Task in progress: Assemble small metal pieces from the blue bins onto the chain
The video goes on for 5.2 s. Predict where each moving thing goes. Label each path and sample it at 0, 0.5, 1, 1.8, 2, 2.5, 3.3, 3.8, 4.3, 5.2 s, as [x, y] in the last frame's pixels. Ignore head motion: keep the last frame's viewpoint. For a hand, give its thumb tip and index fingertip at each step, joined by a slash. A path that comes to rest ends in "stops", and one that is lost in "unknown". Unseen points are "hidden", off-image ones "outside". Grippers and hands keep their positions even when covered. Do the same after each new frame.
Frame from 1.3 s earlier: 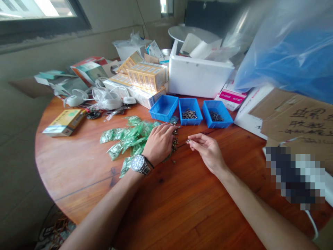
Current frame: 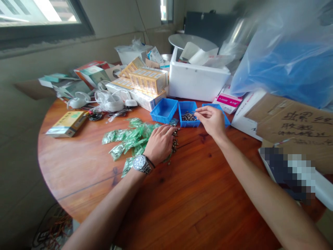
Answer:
small silver metal piece: hidden hidden [177, 154] [185, 147] [188, 144] [187, 143] hidden hidden hidden hidden
small silver metal piece: hidden hidden hidden hidden hidden hidden hidden [179, 146] [185, 143] [194, 116]
right hand: [193, 113]/[196, 112] [169, 167]/[171, 165] [177, 157]/[177, 158] [187, 147]/[186, 144] [189, 144]/[189, 141] [190, 142]/[188, 140] [176, 155]/[177, 153] [179, 149]/[180, 150] [187, 141]/[188, 142] [194, 118]/[195, 116]

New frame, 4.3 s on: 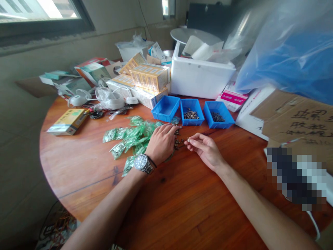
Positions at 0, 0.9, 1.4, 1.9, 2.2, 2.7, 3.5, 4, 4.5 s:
small silver metal piece: [187, 142] [197, 114] hidden hidden hidden hidden hidden hidden hidden
small silver metal piece: hidden hidden hidden [184, 144] [186, 143] [194, 137] hidden hidden hidden
right hand: [189, 140]/[190, 141] [197, 116]/[197, 114] [187, 137]/[181, 132] [186, 145]/[185, 145] [187, 144]/[188, 141] [194, 138]/[194, 134] [192, 116]/[191, 111] [178, 150]/[180, 149] [188, 140]/[188, 137]

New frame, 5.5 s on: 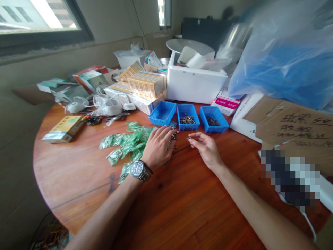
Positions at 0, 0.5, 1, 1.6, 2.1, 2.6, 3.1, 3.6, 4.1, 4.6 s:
small silver metal piece: hidden hidden hidden [185, 142] [189, 141] [193, 113] hidden hidden hidden hidden
small silver metal piece: hidden hidden hidden hidden hidden hidden hidden [181, 149] [187, 145] [186, 145]
left hand: [175, 141]/[178, 131] [173, 137]/[176, 128] [172, 137]/[176, 129] [172, 137]/[176, 131] [173, 138]/[176, 131] [170, 137]/[175, 130] [168, 137]/[175, 130] [170, 137]/[176, 130] stops
right hand: [189, 139]/[190, 137] [187, 125]/[185, 119] [176, 151]/[175, 150] [186, 144]/[185, 142] [189, 143]/[191, 139] [193, 114]/[194, 112] [173, 152]/[173, 151] [180, 150]/[182, 148] [190, 145]/[190, 143] [186, 146]/[188, 143]

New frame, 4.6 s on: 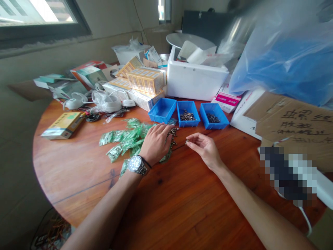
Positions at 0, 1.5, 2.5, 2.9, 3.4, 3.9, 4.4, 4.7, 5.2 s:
small silver metal piece: hidden [175, 144] [189, 135] [190, 136] hidden hidden hidden hidden hidden
right hand: [186, 143]/[187, 140] [177, 146]/[175, 146] [191, 136]/[190, 133] [190, 137]/[189, 134] [191, 113]/[189, 108] [177, 142]/[176, 141] [182, 141]/[183, 140] [188, 136]/[188, 135] [187, 137]/[186, 136]

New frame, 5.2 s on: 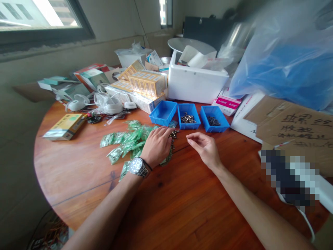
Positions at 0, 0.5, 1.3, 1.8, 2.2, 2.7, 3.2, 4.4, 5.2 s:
small silver metal piece: [187, 138] [192, 107] hidden hidden hidden hidden hidden hidden hidden
small silver metal piece: hidden hidden [178, 134] [185, 143] [196, 135] [190, 140] hidden hidden hidden
small silver metal piece: hidden hidden hidden hidden hidden hidden hidden [181, 147] [187, 141]
right hand: [188, 139]/[186, 138] [193, 108]/[193, 107] [179, 136]/[178, 136] [185, 145]/[185, 142] [197, 137]/[196, 134] [191, 141]/[190, 139] [192, 115]/[190, 110] [182, 148]/[182, 145] [188, 140]/[188, 140]

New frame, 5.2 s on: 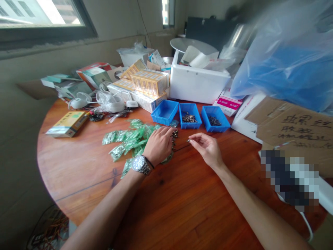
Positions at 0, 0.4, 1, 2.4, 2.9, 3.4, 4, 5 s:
small silver metal piece: [189, 140] [194, 113] hidden hidden hidden hidden hidden hidden
small silver metal piece: hidden hidden hidden [179, 147] [193, 134] [190, 138] hidden hidden
right hand: [189, 139]/[190, 139] [194, 113]/[194, 113] [177, 149]/[174, 149] [179, 148]/[179, 147] [195, 135]/[198, 134] [191, 141]/[189, 139] [185, 126]/[183, 126] [192, 136]/[193, 134]

